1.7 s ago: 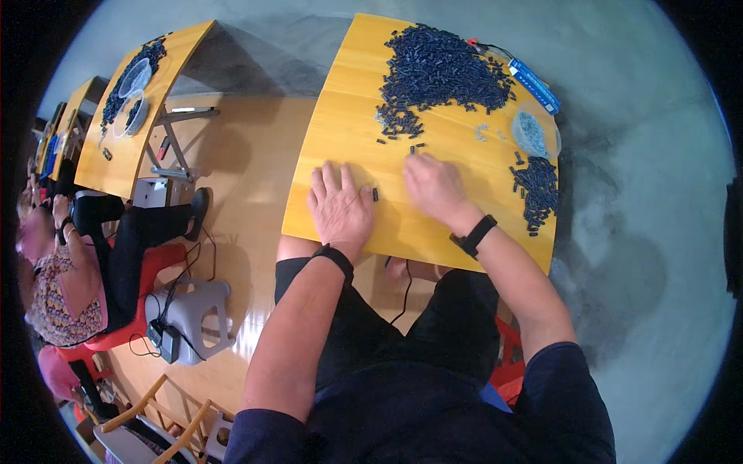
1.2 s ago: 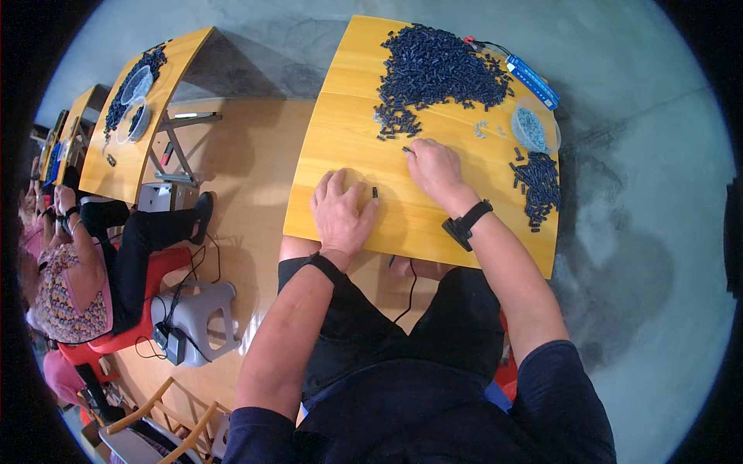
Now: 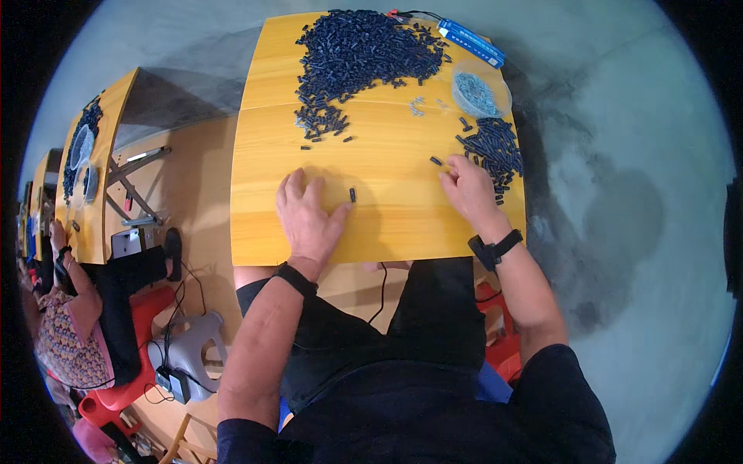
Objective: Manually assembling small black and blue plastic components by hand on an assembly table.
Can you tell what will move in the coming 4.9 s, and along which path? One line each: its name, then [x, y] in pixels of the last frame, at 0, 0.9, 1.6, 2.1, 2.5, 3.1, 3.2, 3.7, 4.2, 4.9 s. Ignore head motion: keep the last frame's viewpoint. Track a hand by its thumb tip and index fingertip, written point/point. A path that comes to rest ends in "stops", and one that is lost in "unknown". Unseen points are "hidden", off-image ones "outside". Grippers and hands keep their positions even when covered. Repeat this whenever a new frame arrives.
small black plastic tube: [353, 195] [353, 195] [353, 195] [353, 195] [353, 195] [353, 195] [353, 195] [351, 189] [425, 156] hidden
right hand: [444, 174]/[450, 166] [437, 157]/[443, 158] unknown

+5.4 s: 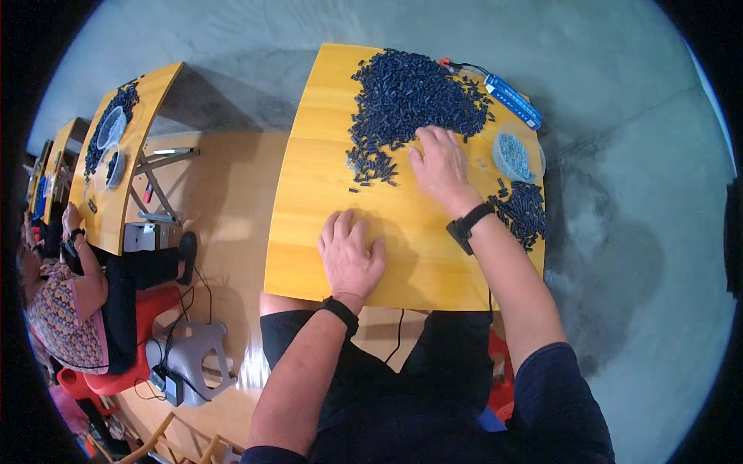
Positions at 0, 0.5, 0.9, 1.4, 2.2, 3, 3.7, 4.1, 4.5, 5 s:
handful of black plastic tubes: hidden [425, 112] [419, 121] [417, 129] [417, 149] [414, 158] [415, 163] [416, 166] [414, 170] [421, 170]
right hand: [413, 150]/[419, 136] [400, 127]/[416, 105] [400, 135]/[410, 116] [404, 146]/[410, 131] [406, 167]/[409, 149] [401, 177]/[407, 156] [396, 189]/[406, 159] [398, 195]/[411, 160] [403, 198]/[418, 159] [416, 217]/[430, 178]

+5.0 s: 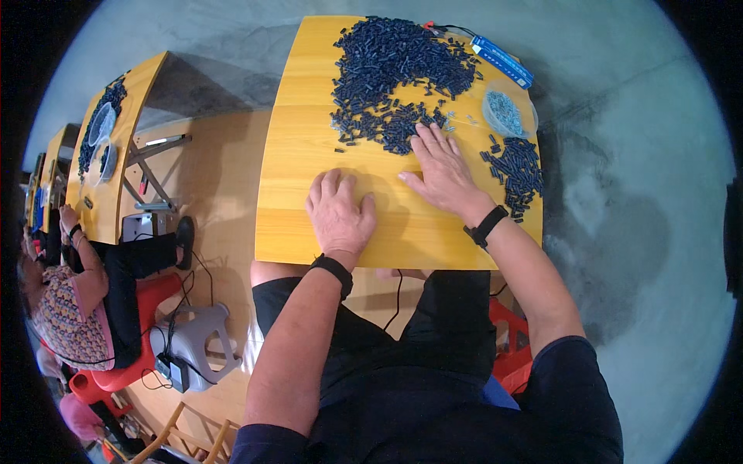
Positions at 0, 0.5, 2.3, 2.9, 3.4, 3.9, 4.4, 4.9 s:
right hand: [406, 175]/[418, 136] [399, 176]/[409, 138] [421, 184]/[426, 149] [420, 301]/[423, 297] [435, 302]/[440, 294] [438, 212]/[435, 211] [425, 158]/[426, 156] [419, 158]/[419, 155]

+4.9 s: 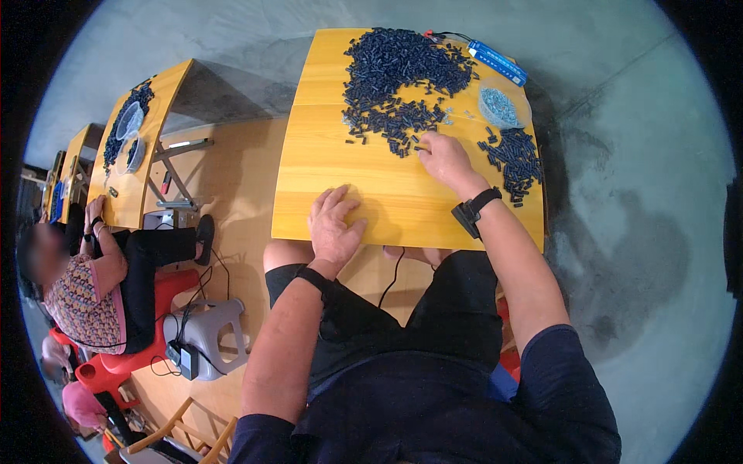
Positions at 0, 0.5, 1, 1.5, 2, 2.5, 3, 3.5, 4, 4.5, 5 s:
small black plastic tube: [420, 148] [416, 137] [418, 136] [410, 154] [403, 188] [395, 209] [373, 217] [375, 218] [387, 220] [384, 213] [381, 203]
left hand: [360, 224]/[356, 206] [361, 225]/[357, 206] [362, 225]/[357, 206] [358, 223]/[355, 203] [389, 208]/[384, 179] [395, 219]/[398, 197] [373, 224]/[379, 214] [378, 226]/[380, 218] [388, 230]/[389, 220] unknown
right hand: [424, 150]/[424, 148] [418, 140]/[420, 139] [420, 142]/[422, 140] [413, 157]/[409, 155] [407, 189]/[399, 189] [408, 206]/[395, 214] [462, 131]/[460, 133] [458, 133]/[457, 131] [458, 135]/[459, 134] [458, 138]/[459, 133] [459, 144]/[458, 147]

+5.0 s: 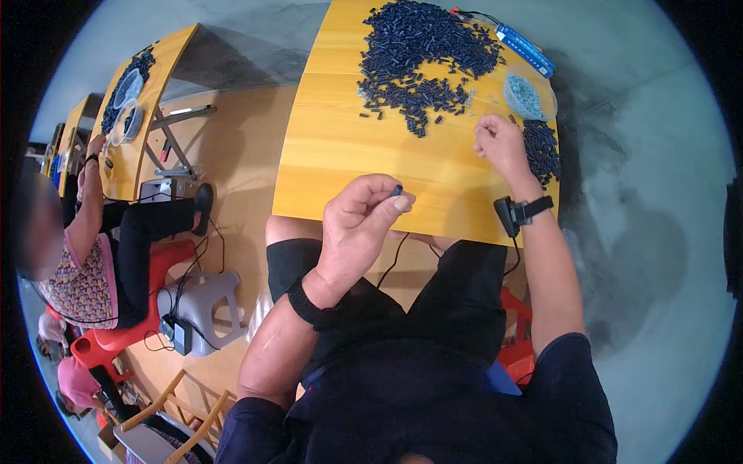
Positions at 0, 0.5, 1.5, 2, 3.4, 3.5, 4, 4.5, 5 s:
small black plastic tube: [397, 190] [411, 221] [413, 238] [416, 239] [377, 202] [397, 212] [405, 217] [384, 190] [388, 195]
tiny silvery-blue insert: hidden [428, 214] hidden hidden [410, 206] hidden hidden hidden hidden
left hand: [400, 203]/[400, 184] [407, 234]/[414, 217] [410, 249]/[422, 236] [412, 250]/[420, 235] [373, 212]/[379, 201] [389, 213]/[401, 202] [396, 222]/[409, 211] [387, 196]/[393, 184] [389, 200]/[391, 189]
right hand: [478, 129]/[477, 132] [439, 212]/[433, 212] [430, 246]/[419, 239] [432, 248]/[424, 241] [458, 157]/[402, 176] [465, 157]/[405, 183] [464, 162]/[399, 186] [430, 177]/[396, 186] [413, 193]/[398, 199]

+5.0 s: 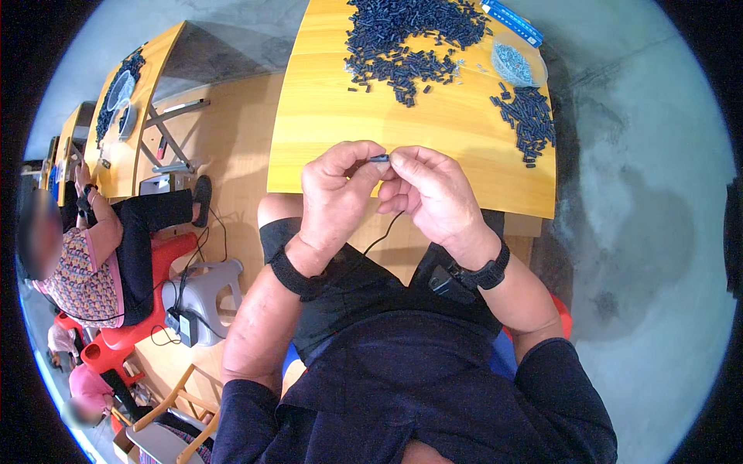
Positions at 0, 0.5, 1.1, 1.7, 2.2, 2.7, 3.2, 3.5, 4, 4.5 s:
small black plastic tube: [378, 159] [371, 150] [392, 165] [384, 158] [392, 163] [391, 161] [393, 170] [396, 178] [396, 184] [393, 191]
tiny silvery-blue insert: hidden [397, 158] [401, 165] [392, 164] [403, 163] [400, 171] [405, 173] [407, 176] [401, 184] [399, 187]
left hand: [379, 163]/[381, 153] [368, 158]/[375, 150] [396, 170]/[405, 180] [383, 160]/[393, 176] [388, 170]/[399, 161] [387, 169]/[401, 172] [391, 179]/[401, 176] [392, 189]/[401, 178] [391, 193]/[399, 184] [389, 201]/[401, 200]
right hand: [402, 154]/[388, 161] [413, 147]/[401, 159] [406, 157]/[402, 174] [401, 169]/[392, 169] [413, 162]/[405, 165] [405, 174]/[404, 172] [413, 173]/[408, 174] [416, 174]/[410, 175] [411, 177]/[410, 178] [408, 182]/[406, 189]

